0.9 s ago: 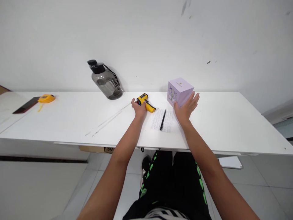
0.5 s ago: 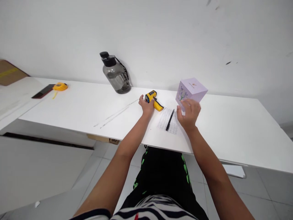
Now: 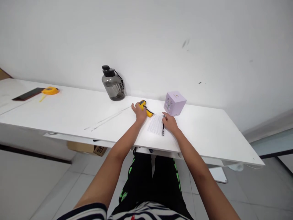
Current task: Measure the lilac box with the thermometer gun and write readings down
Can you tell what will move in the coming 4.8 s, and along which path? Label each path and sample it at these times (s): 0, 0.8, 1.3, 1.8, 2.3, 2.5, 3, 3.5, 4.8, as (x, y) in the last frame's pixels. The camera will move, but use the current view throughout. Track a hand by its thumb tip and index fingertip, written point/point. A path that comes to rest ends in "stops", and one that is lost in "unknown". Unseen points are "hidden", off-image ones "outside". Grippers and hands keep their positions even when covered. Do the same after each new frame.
black pen: (163, 125) (177, 137) (178, 128) (177, 128) (177, 128) (177, 128) (177, 128) (177, 129) (168, 131)
left hand: (144, 109)/(139, 103) (166, 143)/(164, 131) (164, 141)/(163, 134) (162, 141)/(163, 136) (162, 143)/(163, 139) (162, 144)/(163, 139) (162, 143)/(162, 139) (161, 144)/(163, 139) (149, 115)/(144, 114)
right hand: (163, 119)/(161, 114) (166, 128)/(168, 130) (166, 126)/(166, 131) (166, 127)/(166, 133) (167, 127)/(167, 133) (167, 128)/(167, 133) (167, 126)/(167, 132) (167, 126)/(168, 132) (168, 124)/(166, 119)

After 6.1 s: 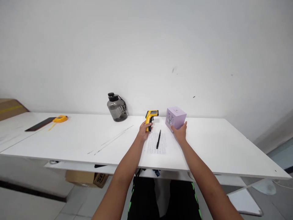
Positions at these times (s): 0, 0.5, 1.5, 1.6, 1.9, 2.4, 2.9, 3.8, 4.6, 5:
yellow thermometer gun: (150, 118) (154, 117) (161, 121) (162, 122) (162, 121) (161, 121) (162, 121) (161, 122) stops
left hand: (152, 124)/(149, 121) (156, 125)/(157, 120) (163, 132)/(161, 123) (163, 132)/(161, 124) (163, 132)/(161, 124) (164, 132)/(161, 124) (163, 132)/(161, 124) (163, 132)/(162, 124) (162, 132)/(161, 128) (161, 131)/(160, 127)
right hand: (172, 125)/(184, 121) (172, 124)/(183, 121) (171, 125)/(178, 121) stops

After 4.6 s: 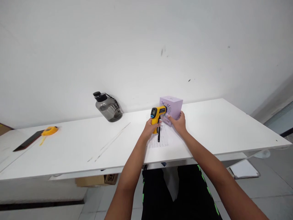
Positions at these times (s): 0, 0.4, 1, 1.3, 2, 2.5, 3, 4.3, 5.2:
yellow thermometer gun: (157, 114) (155, 114) (149, 112) (147, 112) (142, 115) (146, 114) stops
left hand: (161, 125)/(159, 120) (160, 124)/(158, 120) (154, 116)/(151, 116) (153, 116)/(150, 116) (146, 115)/(145, 119) (152, 117)/(144, 115) (153, 119)/(145, 116) stops
right hand: (168, 116)/(176, 111) (168, 116)/(176, 111) (170, 115)/(180, 109) (172, 114)/(182, 109) (171, 115)/(183, 109) stops

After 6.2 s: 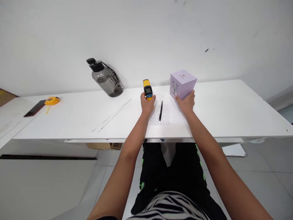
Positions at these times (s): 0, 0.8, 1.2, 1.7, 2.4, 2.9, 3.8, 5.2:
yellow thermometer gun: (147, 90) (146, 89) (149, 89) (142, 89) (141, 88) (142, 88) (141, 90) (141, 90)
black pen: (161, 111) (161, 111) (161, 111) (163, 113) (161, 107) (167, 115) (181, 114) (180, 112)
sheet of paper with handwriting: (160, 114) (160, 114) (160, 114) (160, 114) (160, 114) (160, 114) (159, 118) (158, 122)
left hand: (154, 96)/(148, 93) (152, 95)/(148, 94) (154, 96)/(151, 95) (148, 94)/(145, 94) (147, 94)/(144, 92) (148, 96)/(142, 92) (169, 132)/(167, 124) (171, 137)/(167, 128)
right hand: (176, 97)/(192, 89) (183, 95)/(194, 88) (181, 93)/(179, 91) (168, 107)/(163, 109) (166, 104)/(162, 103) (167, 113)/(169, 110) (167, 111)/(170, 118) (168, 115)/(173, 120)

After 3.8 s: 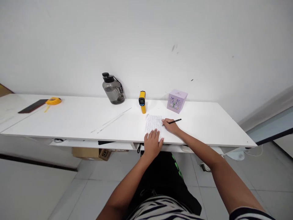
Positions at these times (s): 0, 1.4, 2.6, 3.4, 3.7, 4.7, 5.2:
yellow thermometer gun: (142, 101) (142, 101) (142, 101) (142, 101) (145, 100) (156, 98) (162, 101)
black pen: (173, 122) (171, 121) (172, 120) (178, 120) (177, 115) (170, 117) (163, 116)
sheet of paper with handwriting: (154, 125) (155, 126) (154, 127) (155, 118) stops
left hand: (162, 137)/(161, 131) (163, 142)/(161, 134) (162, 142)/(160, 134) (146, 110)/(135, 105) unknown
right hand: (162, 119)/(164, 126) (162, 123)/(166, 127) (163, 122)/(169, 126) (164, 116)/(162, 120) (164, 114)/(162, 119) (163, 115)/(161, 111) (175, 107)/(188, 102)

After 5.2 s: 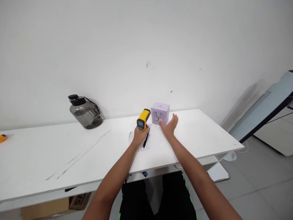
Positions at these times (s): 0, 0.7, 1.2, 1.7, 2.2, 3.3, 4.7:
yellow thermometer gun: (143, 120) (145, 120) (147, 122) (147, 124) stops
left hand: (149, 131)/(147, 128) (151, 131)/(149, 128) (153, 134)/(152, 127) (153, 135)/(153, 130) (155, 135)/(153, 127) stops

